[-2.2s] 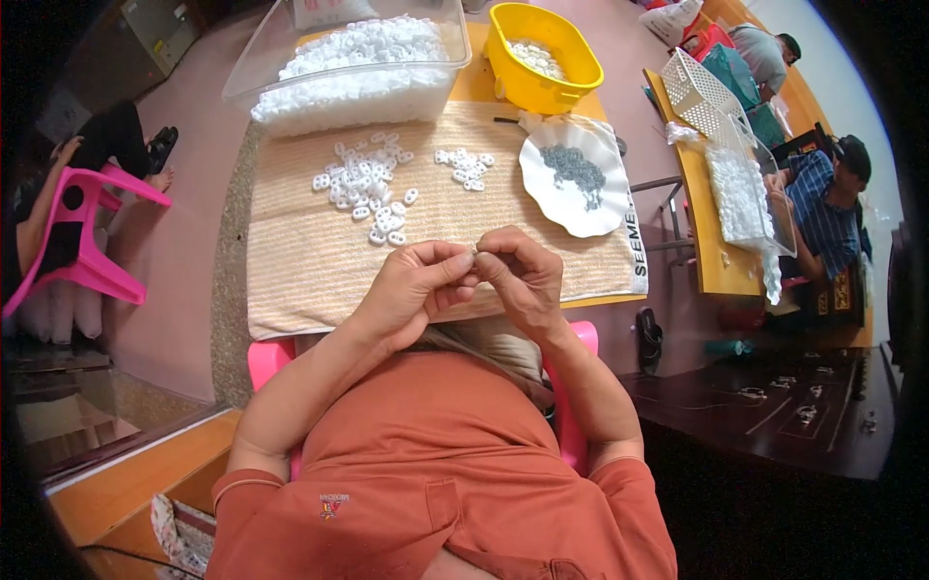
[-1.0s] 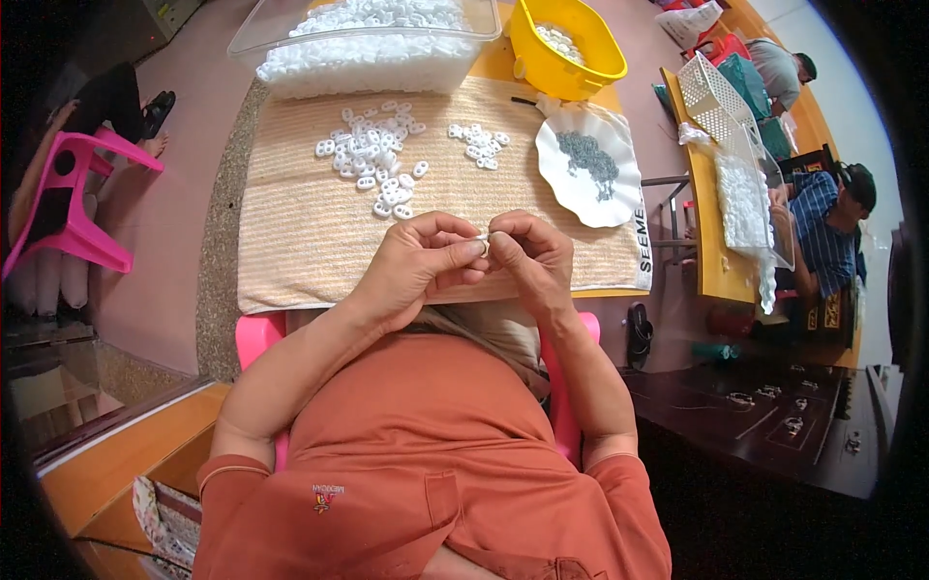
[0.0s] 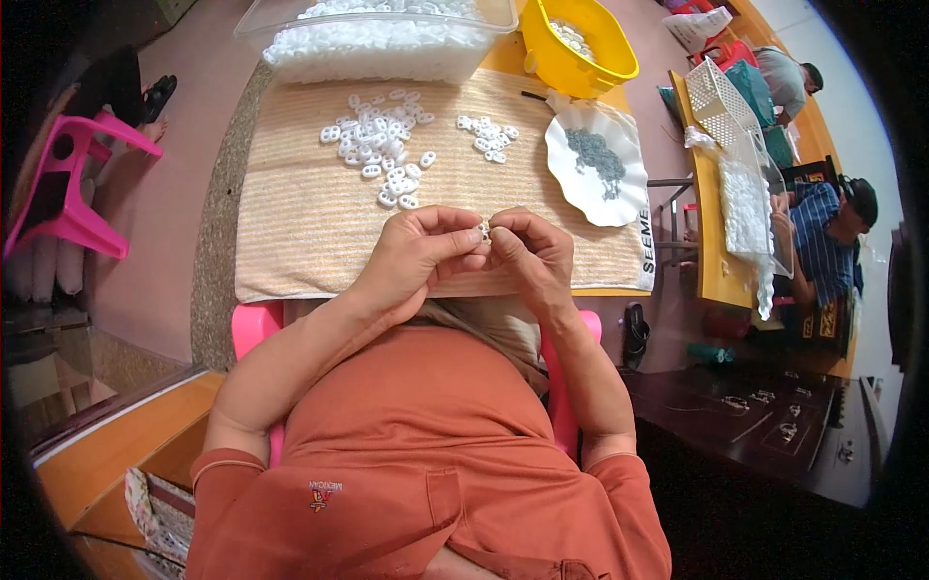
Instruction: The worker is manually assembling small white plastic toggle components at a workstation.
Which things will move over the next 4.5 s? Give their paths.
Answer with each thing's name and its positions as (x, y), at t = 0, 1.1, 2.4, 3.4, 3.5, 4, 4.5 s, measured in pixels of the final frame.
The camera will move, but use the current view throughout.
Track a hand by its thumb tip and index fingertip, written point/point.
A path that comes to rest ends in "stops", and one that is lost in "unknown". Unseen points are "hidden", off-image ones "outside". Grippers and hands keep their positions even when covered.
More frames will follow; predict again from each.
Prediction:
right hand: (496, 233)/(489, 229) (496, 242)/(492, 236) (493, 243)/(491, 241) (493, 242)/(489, 245) (492, 242)/(489, 246) (488, 239)/(482, 247) (492, 242)/(484, 228)

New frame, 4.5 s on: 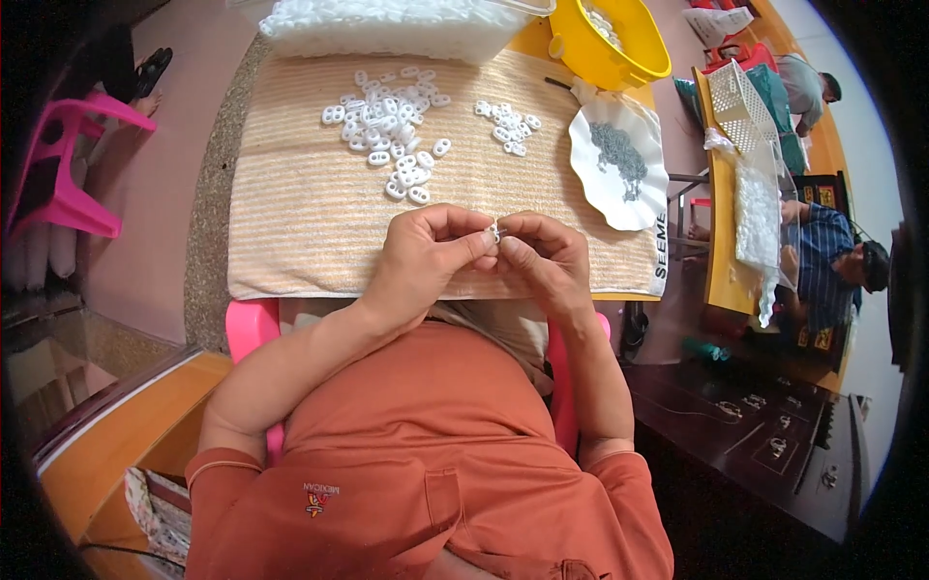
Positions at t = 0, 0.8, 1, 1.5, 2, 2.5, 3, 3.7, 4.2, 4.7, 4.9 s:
small white toggle plunger: (493, 232) (492, 230) (478, 229) (461, 226) stops
tiny metal spring: (502, 231) (504, 230) (489, 225) (470, 222) stops
white oval toggle housing: hidden hidden hidden (449, 148) (471, 161) (485, 198) (489, 202) (493, 202) (489, 200) (485, 209) (484, 209)
left hand: (487, 238)/(491, 227) (487, 231)/(490, 220) (472, 231)/(476, 220) (454, 228)/(457, 216) stops
right hand: (508, 243)/(499, 227) (520, 225)/(516, 212) (501, 203)/(500, 190) (458, 158)/(460, 140) (472, 171)/(469, 157) (489, 203)/(478, 191) (496, 205)/(491, 187) (492, 213)/(488, 186) (493, 208)/(485, 187) (487, 219)/(478, 194) (487, 220)/(477, 193)

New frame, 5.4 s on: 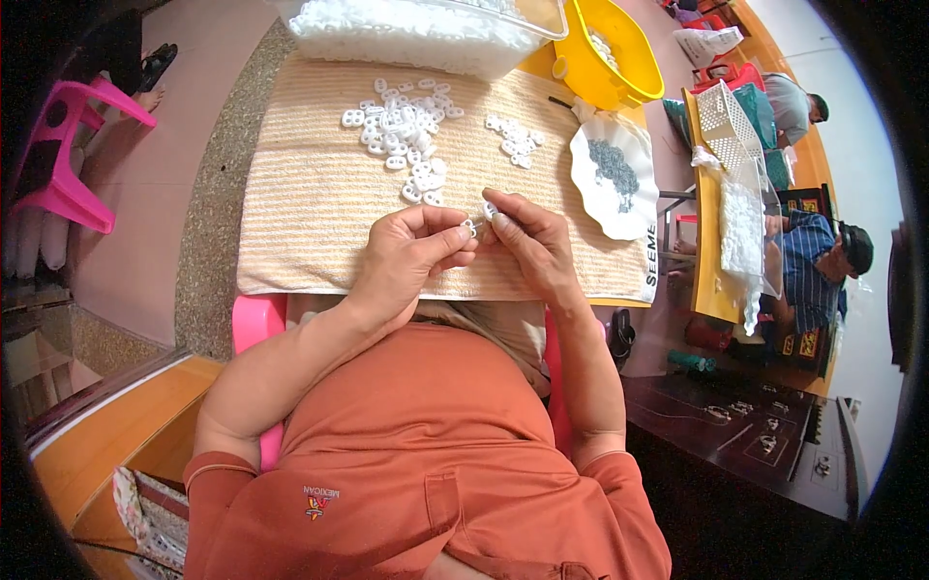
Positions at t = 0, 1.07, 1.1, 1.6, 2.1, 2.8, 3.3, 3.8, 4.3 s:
white oval toggle housing: (488, 210) hidden hidden (494, 223) (486, 226) stops
right hand: (496, 219)/(484, 196) (514, 227)/(503, 206) (513, 227)/(502, 206) (501, 234)/(496, 208) (491, 236)/(483, 212) stops

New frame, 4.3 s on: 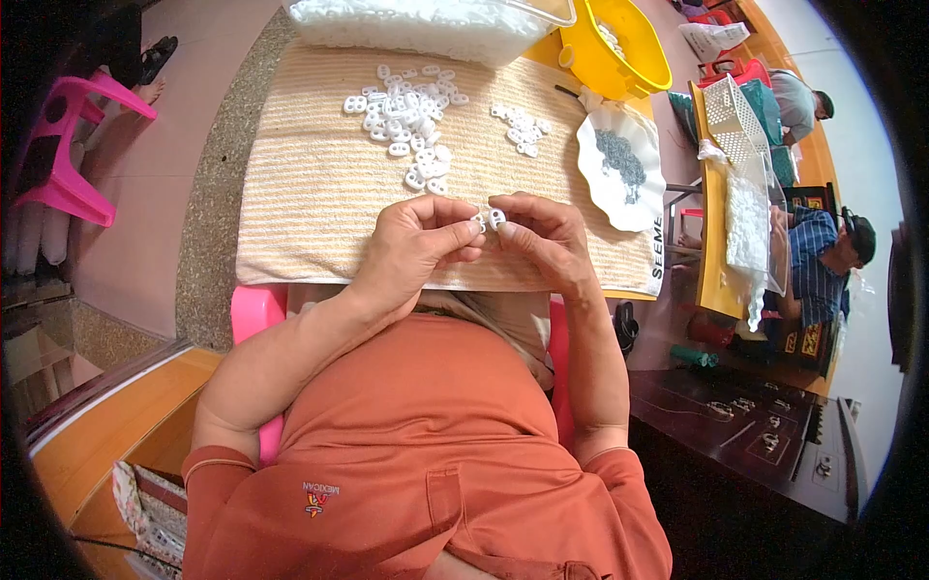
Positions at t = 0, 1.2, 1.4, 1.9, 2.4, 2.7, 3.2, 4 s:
white oval toggle housing: (496, 219) (491, 222) (490, 224) (490, 231) (490, 236) (489, 236) (492, 236) (498, 236)
right hand: (502, 227)/(491, 205) (496, 232)/(484, 210) (495, 233)/(484, 208) (497, 243)/(483, 216) (497, 249)/(485, 224) (495, 246)/(483, 220) (497, 249)/(485, 220) (507, 251)/(493, 220)

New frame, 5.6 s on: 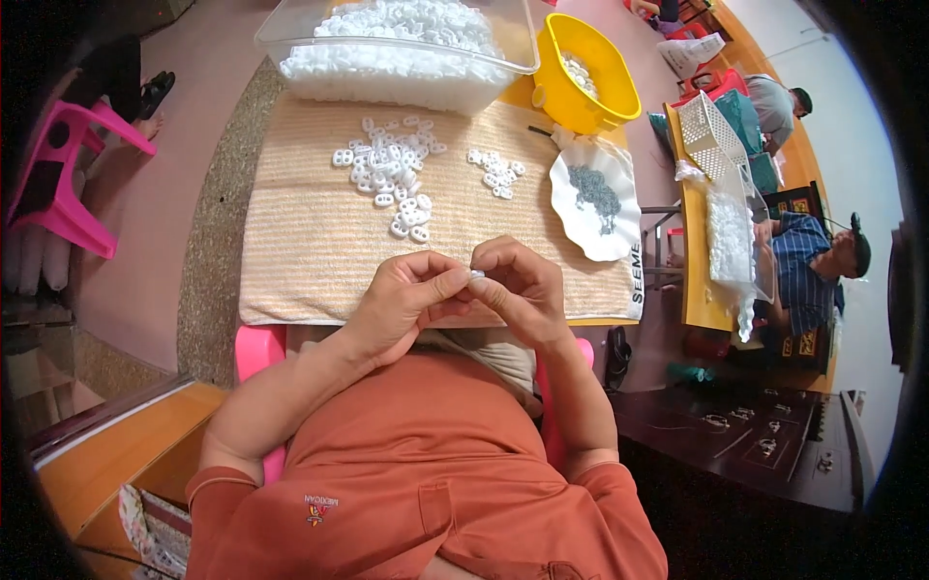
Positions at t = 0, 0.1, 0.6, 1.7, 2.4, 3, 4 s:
left hand: (456, 271)/(464, 275) (457, 270)/(465, 274) (469, 284)/(475, 285) (470, 285)/(474, 287) (470, 287)/(476, 286) (467, 283)/(472, 281) (458, 268)/(468, 272)
right hand: (476, 286)/(478, 271) (489, 271)/(494, 259) (607, 120)/(612, 103) (478, 202)/(478, 186) (506, 192)/(507, 190) (516, 190)/(517, 188) (465, 279)/(474, 273)

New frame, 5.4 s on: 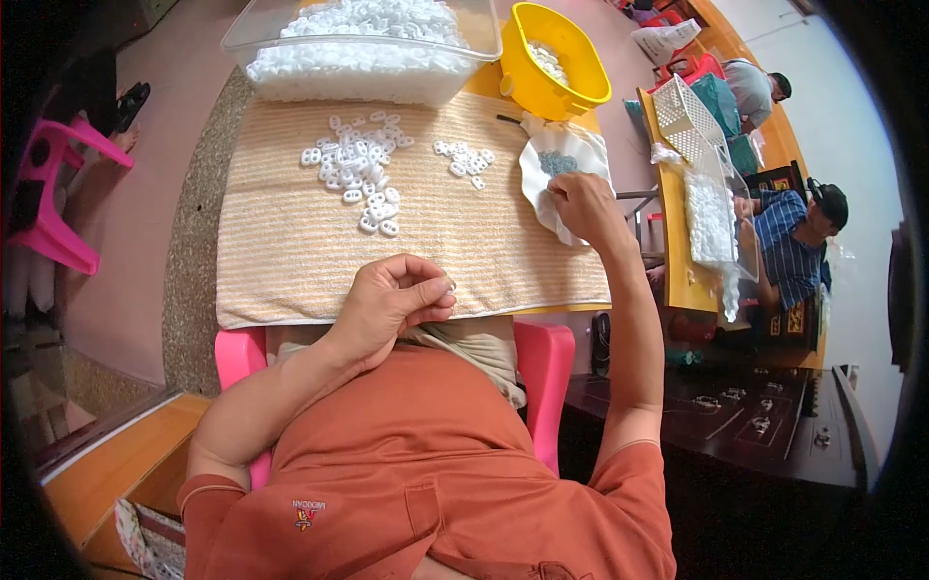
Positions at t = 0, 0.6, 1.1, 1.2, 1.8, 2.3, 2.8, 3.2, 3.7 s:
right hand: (559, 193)/(557, 188) (567, 203)/(567, 197) (476, 273)/(471, 265) (469, 278)/(463, 272) (461, 283)/(455, 279) (459, 284)/(453, 285) (455, 284)/(447, 289) (459, 278)/(448, 280) (457, 261)/(452, 254)

